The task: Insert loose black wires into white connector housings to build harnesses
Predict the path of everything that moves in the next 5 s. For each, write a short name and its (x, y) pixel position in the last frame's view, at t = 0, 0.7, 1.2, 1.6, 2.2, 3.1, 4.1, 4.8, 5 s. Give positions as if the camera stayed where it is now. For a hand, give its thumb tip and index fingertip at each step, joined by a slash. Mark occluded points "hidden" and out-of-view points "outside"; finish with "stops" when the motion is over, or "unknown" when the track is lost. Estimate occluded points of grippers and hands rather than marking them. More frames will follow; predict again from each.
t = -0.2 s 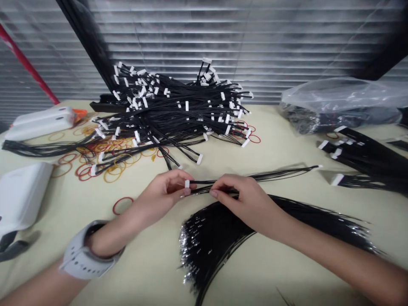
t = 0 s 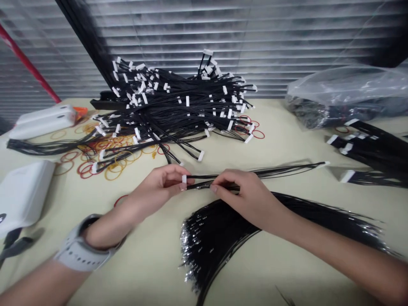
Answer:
left hand: (190, 185)/(191, 177) (191, 182)/(191, 176) (193, 186)/(194, 179) (197, 190)/(197, 184) (198, 191)/(197, 183) (199, 193)/(202, 187) (205, 200)/(208, 195) (206, 203)/(209, 195) (208, 208)/(211, 198)
right hand: (217, 186)/(215, 193) (222, 187)/(218, 194) (219, 187)/(218, 193) (217, 191)/(218, 199) (216, 191)/(216, 202) (217, 200)/(216, 205) (212, 200)/(210, 206) (213, 198)/(210, 204) (213, 203)/(210, 207)

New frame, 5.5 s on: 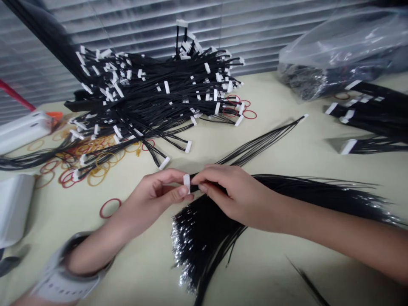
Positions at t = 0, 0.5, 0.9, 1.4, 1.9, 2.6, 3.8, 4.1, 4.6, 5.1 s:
black wire harness with white connectors: (242, 153) (239, 160) (241, 171) (238, 169) (228, 166) (228, 167) (243, 170) (245, 169) stops
left hand: (190, 189)/(193, 184) (192, 194)/(196, 199) (194, 202)/(196, 203) (193, 195)/(193, 194) (193, 195)/(194, 197) (185, 193)/(184, 193) (193, 199)/(194, 200) (195, 197)/(195, 201) (195, 199)/(196, 200) (195, 203)/(199, 202)
right hand: (204, 186)/(192, 191) (208, 200)/(194, 209) (211, 197)/(207, 206) (203, 191)/(203, 196) (199, 188)/(202, 193) (218, 204)/(213, 214) (208, 193)/(213, 202) (209, 194)/(212, 201) stops

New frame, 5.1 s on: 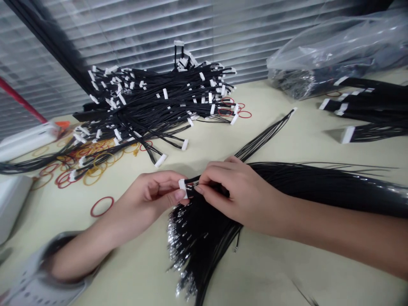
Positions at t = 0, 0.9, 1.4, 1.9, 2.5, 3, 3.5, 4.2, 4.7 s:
black wire harness with white connectors: (241, 155) (241, 156) (243, 156) (241, 154) (238, 145) (239, 153) (243, 153) stops
left hand: (188, 193)/(193, 193) (189, 193)/(194, 192) (189, 195)/(194, 197) (190, 202)/(197, 201) (187, 181)/(189, 185) (181, 178)/(183, 180) (186, 186)/(194, 187) (190, 190)/(196, 191) (189, 196)/(194, 199)
right hand: (201, 186)/(204, 193) (200, 189)/(205, 195) (201, 190)/(206, 196) (200, 191)/(204, 197) (206, 172)/(205, 176) (205, 192)/(206, 199) (203, 179)/(208, 186) (204, 185)/(210, 195) (206, 194)/(211, 201)

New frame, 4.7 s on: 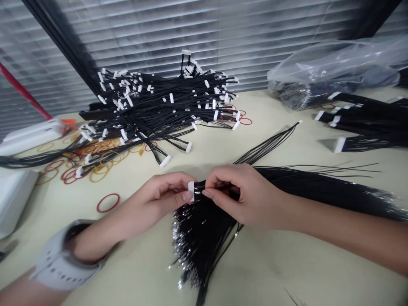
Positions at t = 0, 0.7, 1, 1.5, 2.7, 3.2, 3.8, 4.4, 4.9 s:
black wire harness with white connectors: (245, 158) (242, 157) (241, 157) (241, 157) (240, 156) (244, 152) (238, 159) (239, 174) (237, 171)
left hand: (194, 194)/(199, 197) (197, 200)/(201, 204) (197, 201)/(207, 200) (198, 197)/(201, 203) (200, 198)/(203, 198) (193, 186)/(194, 166) (188, 191)/(198, 171) (194, 184)/(187, 201) (198, 188)/(203, 184)
right hand: (210, 193)/(215, 199) (208, 195)/(215, 203) (210, 193)/(216, 201) (207, 198)/(211, 199) (202, 193)/(208, 203) (208, 180)/(205, 182) (227, 227)/(208, 231) (236, 207)/(227, 218) (223, 203)/(221, 207)

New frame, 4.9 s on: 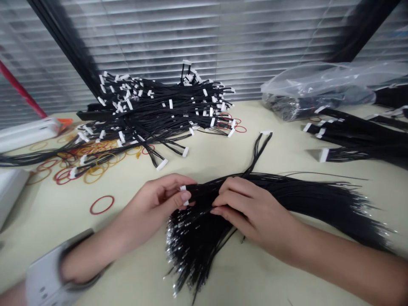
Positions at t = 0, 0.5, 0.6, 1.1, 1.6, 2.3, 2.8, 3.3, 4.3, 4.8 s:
left hand: (193, 191)/(199, 188) (192, 193)/(201, 185) (191, 192)/(199, 185) (193, 191)/(201, 184) (195, 193)/(201, 184) (195, 197)/(203, 187) (196, 200)/(205, 188) (197, 202)/(207, 191) (200, 208)/(211, 197) (199, 196)/(206, 185)
right hand: (217, 206)/(215, 211) (218, 202)/(216, 208) (221, 199)/(218, 207) (225, 198)/(225, 208) (227, 199)/(228, 209) (223, 203)/(227, 213) (224, 206)/(225, 215) (222, 206)/(223, 215) (218, 210)/(220, 222) (220, 205)/(213, 204)

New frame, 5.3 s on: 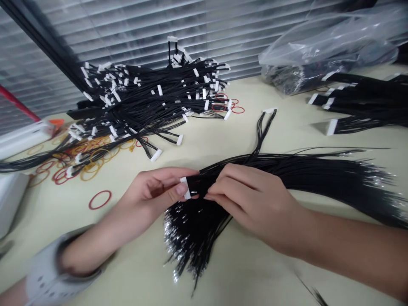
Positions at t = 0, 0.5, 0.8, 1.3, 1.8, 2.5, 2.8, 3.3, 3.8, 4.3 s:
left hand: (191, 186)/(198, 175) (196, 192)/(204, 178) (196, 201)/(206, 185) (188, 188)/(193, 174) (184, 185)/(191, 176) (188, 190)/(195, 178) (188, 191)/(195, 180) (190, 190)/(196, 177) (190, 192)/(196, 179) (190, 195)/(198, 180)
right hand: (213, 191)/(211, 196) (215, 193)/(212, 203) (216, 197)/(208, 207) (208, 221)/(211, 217) (224, 186)/(215, 190) (220, 182)/(221, 191) (221, 182)/(224, 192) (218, 185)/(223, 197) (219, 188)/(224, 200) (218, 189)/(222, 198)

